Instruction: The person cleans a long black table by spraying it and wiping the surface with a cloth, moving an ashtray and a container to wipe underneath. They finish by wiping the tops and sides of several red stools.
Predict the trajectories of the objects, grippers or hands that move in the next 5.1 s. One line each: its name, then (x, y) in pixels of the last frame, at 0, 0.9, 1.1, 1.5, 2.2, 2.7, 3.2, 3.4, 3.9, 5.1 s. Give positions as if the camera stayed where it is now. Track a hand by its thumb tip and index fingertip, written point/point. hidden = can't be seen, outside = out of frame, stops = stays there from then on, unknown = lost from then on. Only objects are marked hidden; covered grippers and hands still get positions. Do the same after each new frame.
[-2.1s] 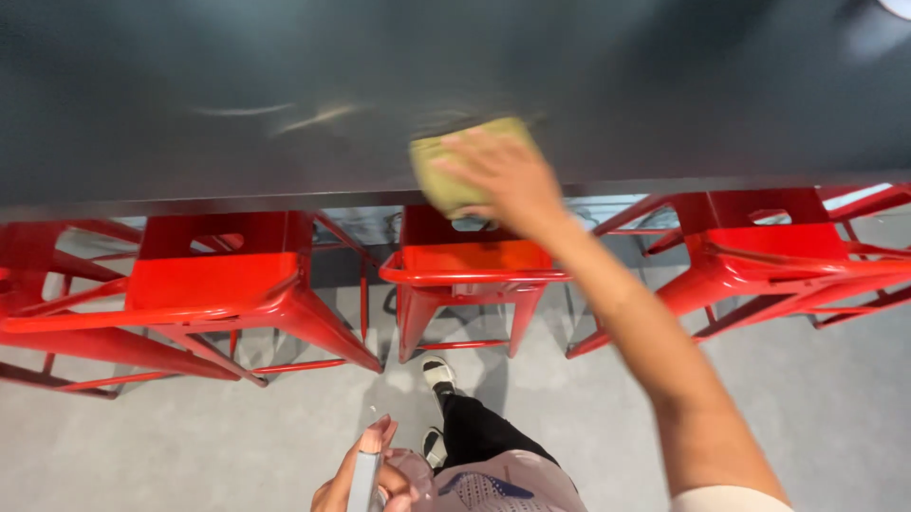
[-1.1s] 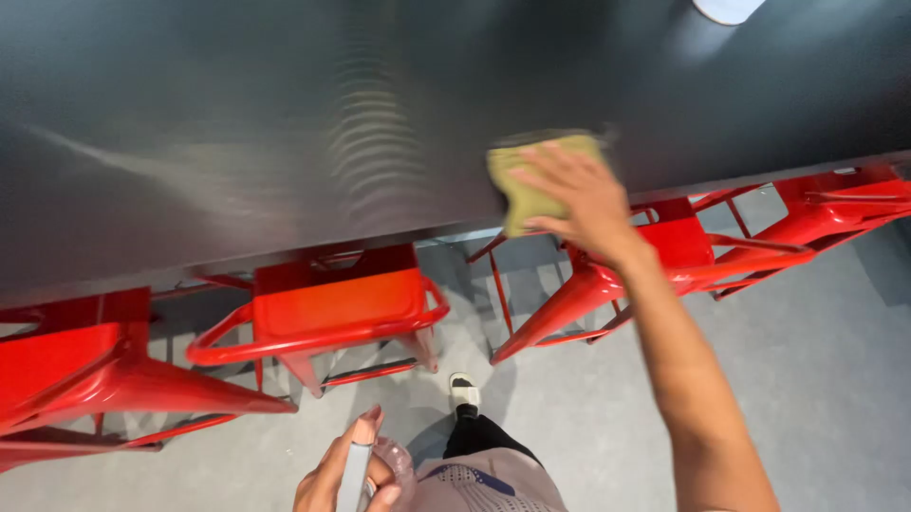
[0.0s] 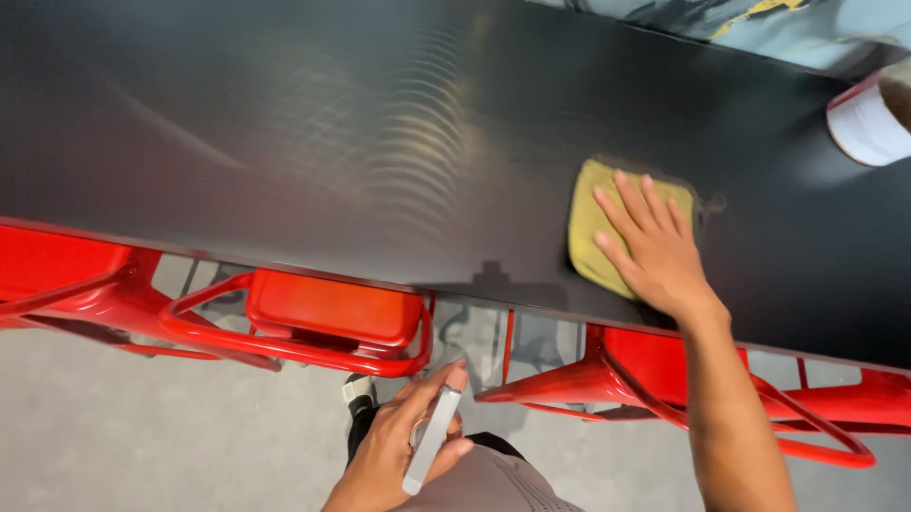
yellow cleaning cloth: (629, 228) (507, 174) (494, 251) (544, 97) (670, 120) (712, 233) (667, 255) (638, 208) (621, 196) (458, 226)
pink spray bottle with grey trigger head: (434, 438) (437, 444) (438, 430) (394, 402) (352, 385) (434, 422) (432, 432) (425, 437) (378, 441) (193, 319)
left hand: (468, 450)/(458, 368) (468, 459)/(457, 374) (460, 447)/(454, 370) (421, 395)/(421, 366) (393, 391)/(380, 336) (455, 443)/(432, 343) (458, 459)/(437, 351) (450, 447)/(429, 350) (408, 448)/(382, 366) (238, 323)/(159, 193)
right hand: (587, 241)/(584, 191) (478, 205)/(479, 148) (486, 288)/(467, 225) (500, 107)/(520, 65) (611, 110)/(639, 75) (651, 252)/(668, 196) (621, 270)/(624, 220) (584, 219)/(609, 168) (563, 202)/(581, 151) (407, 256)/(422, 185)

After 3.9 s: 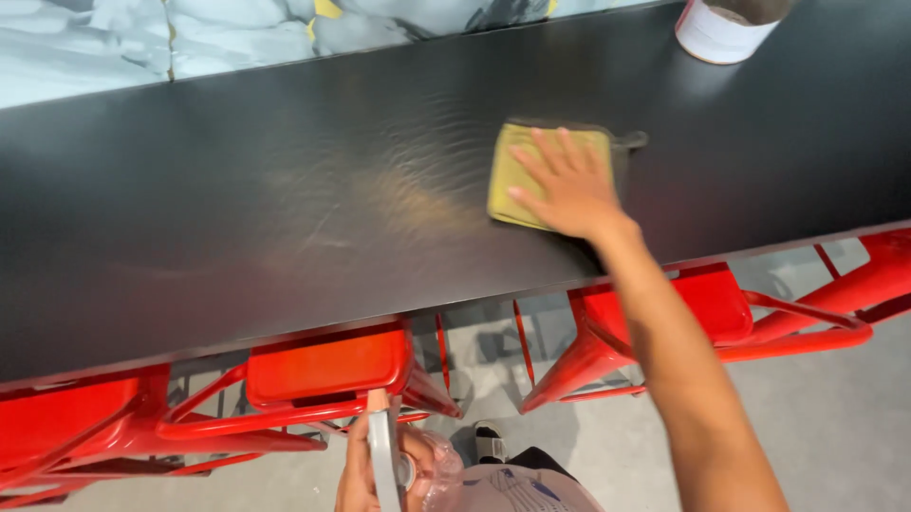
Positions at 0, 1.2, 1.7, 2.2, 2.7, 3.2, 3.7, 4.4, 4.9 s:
yellow cleaning cloth: (552, 176) (417, 252) (414, 253) (341, 182) (277, 129) (322, 129) (600, 76) (633, 99) (671, 166)
pink spray bottle with grey trigger head: (401, 461) (190, 394) (174, 355) (146, 354) (187, 360) (231, 338) (329, 312) (395, 286) (416, 303)
left hand: (430, 459)/(388, 395) (223, 386)/(141, 307) (209, 359)/(156, 279) (186, 358)/(130, 278) (196, 356)/(177, 306) (259, 321)/(234, 285) (359, 292)/(328, 248) (423, 297)/(368, 218) (445, 313)/(396, 234)
right hand: (504, 199)/(505, 151) (380, 292)/(373, 228) (378, 298)/(367, 235) (310, 224)/(298, 168) (229, 157)/(232, 100) (286, 163)/(276, 114) (555, 85)/(567, 44) (584, 135)/(585, 79) (614, 202)/(613, 143)

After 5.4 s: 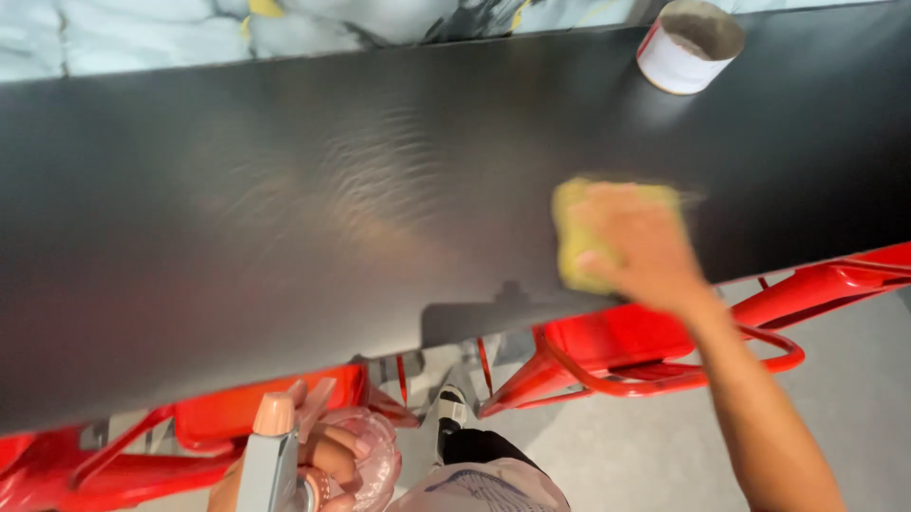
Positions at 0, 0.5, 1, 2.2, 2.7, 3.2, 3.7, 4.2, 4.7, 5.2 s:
yellow cleaning cloth: (619, 236) (372, 240) (539, 224) (625, 215) (625, 215) (683, 233) (495, 119) (726, 82) (409, 197) (588, 196)
pink spray bottle with grey trigger head: (306, 462) (345, 511) (410, 496) (454, 475) (454, 465) (527, 455) (447, 455) (409, 470) (426, 499) outside
white tin can ashtray: (689, 47) (689, 47) (689, 47) (576, 69) (475, 76) (336, 53) stops
left hand: (350, 486)/(294, 390) (335, 486)/(361, 471) (449, 505)/(409, 407) (502, 483)/(446, 412) (484, 468)/(451, 405) (563, 479)/(532, 385) (471, 451)/(459, 410) (425, 455)/(413, 424) outside/(423, 423) outside/(403, 418)
right hand: (578, 264)/(575, 210) (339, 283)/(326, 223) (502, 256)/(495, 200) (579, 98)/(573, 86) (489, 107)/(481, 94) (666, 263)/(647, 208) (478, 129)/(463, 90) (668, 67)/(692, 31) (384, 244)/(370, 188) (539, 258)/(520, 202)

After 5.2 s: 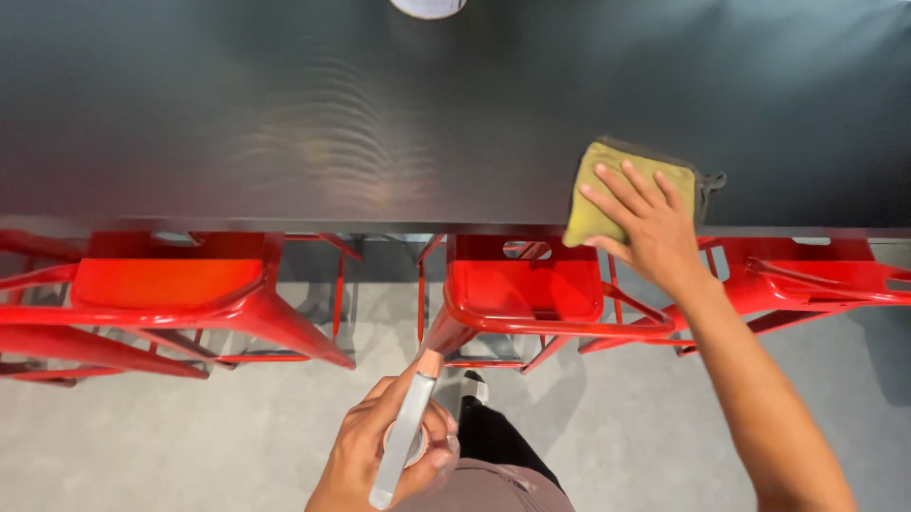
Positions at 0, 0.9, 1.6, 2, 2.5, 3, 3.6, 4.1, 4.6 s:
yellow cleaning cloth: (633, 196) (684, 222) (638, 142) (501, 191) (451, 107) (706, 75) (487, 135) (462, 208) (731, 220)
pink spray bottle with grey trigger head: (411, 434) (414, 435) (431, 414) (478, 386) (437, 395) (456, 378) (467, 410) (500, 434) (547, 437)
left hand: (447, 454)/(431, 352) (459, 453)/(447, 341) (465, 443)/(444, 338) (520, 422)/(497, 323) (453, 378)/(447, 353) (473, 380)/(469, 329) (505, 427)/(484, 347) (537, 464)/(517, 360) (571, 464)/(583, 351)
right hand: (575, 244)/(571, 185) (625, 265)/(617, 204) (577, 143)/(586, 94) (484, 222)/(477, 159) (427, 124)/(428, 69) (656, 64)/(683, 26) (452, 160)/(458, 101) (449, 264)/(418, 198) (688, 270)/(689, 201)

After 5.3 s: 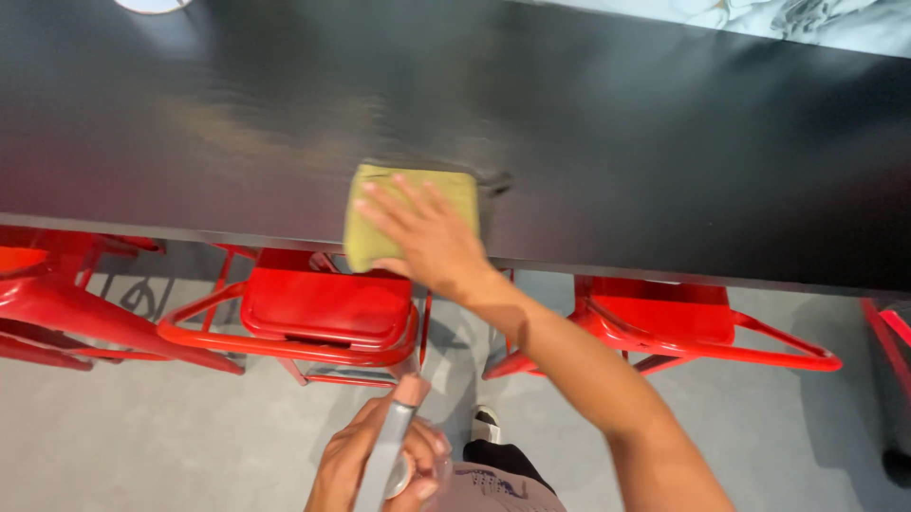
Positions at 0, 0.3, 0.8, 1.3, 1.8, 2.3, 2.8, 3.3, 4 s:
yellow cleaning cloth: (413, 220) (371, 220) (730, 231) (647, 223) (390, 216) (692, 158) (467, 88) (769, 121) (511, 228)
pink spray bottle with grey trigger head: (399, 449) (394, 446) (501, 428) (505, 425) (441, 422) (448, 377) (379, 364) (422, 387) (482, 403)
left hand: (441, 475)/(414, 376) (434, 479)/(409, 378) (523, 467)/(533, 360) (531, 461)/(528, 360) (463, 424)/(451, 372) (459, 392)/(461, 330) (414, 355)/(411, 328) (437, 383)/(435, 344) (513, 436)/(500, 347)
right hand: (377, 269)/(359, 199) (348, 272)/(321, 206) (680, 273)/(685, 206) (607, 260)/(597, 205) (361, 259)/(341, 207) (632, 163)/(643, 117) (432, 117)/(427, 60) (707, 109)/(742, 71) (508, 287)/(465, 232)

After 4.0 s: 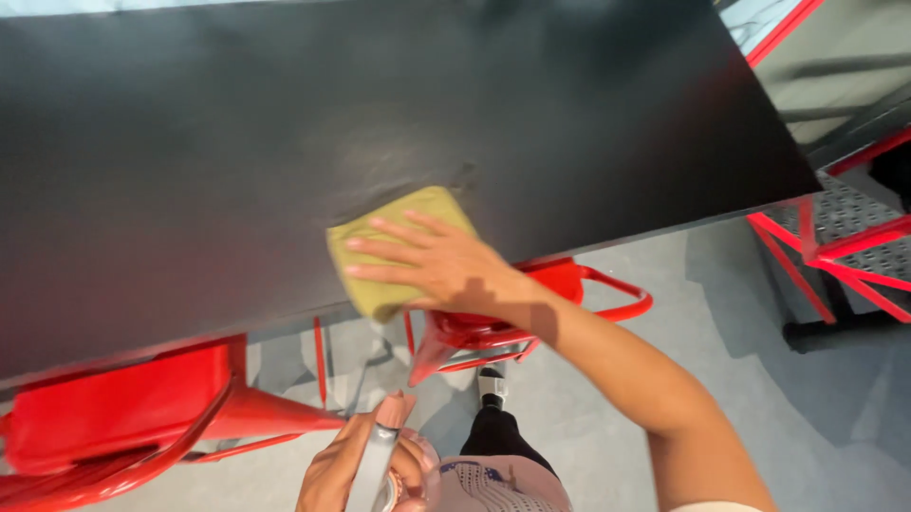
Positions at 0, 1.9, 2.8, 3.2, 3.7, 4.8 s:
yellow cleaning cloth: (401, 252) (636, 162) (617, 176) (678, 125) (409, 97) (486, 237)
pink spray bottle with grey trigger head: (387, 459) (412, 463) (449, 436) (363, 477) (338, 455) (510, 423)
left hand: (427, 484)/(399, 393) (453, 484)/(422, 382) (479, 474)/(458, 360) (406, 500)/(379, 387) (371, 467)/(341, 388) (542, 450)/(523, 358)
right hand: (412, 313)/(348, 268) (619, 198)/(630, 151) (580, 200)/(577, 149) (636, 111)/(661, 80) (357, 119)/(362, 61) (455, 290)/(434, 233)

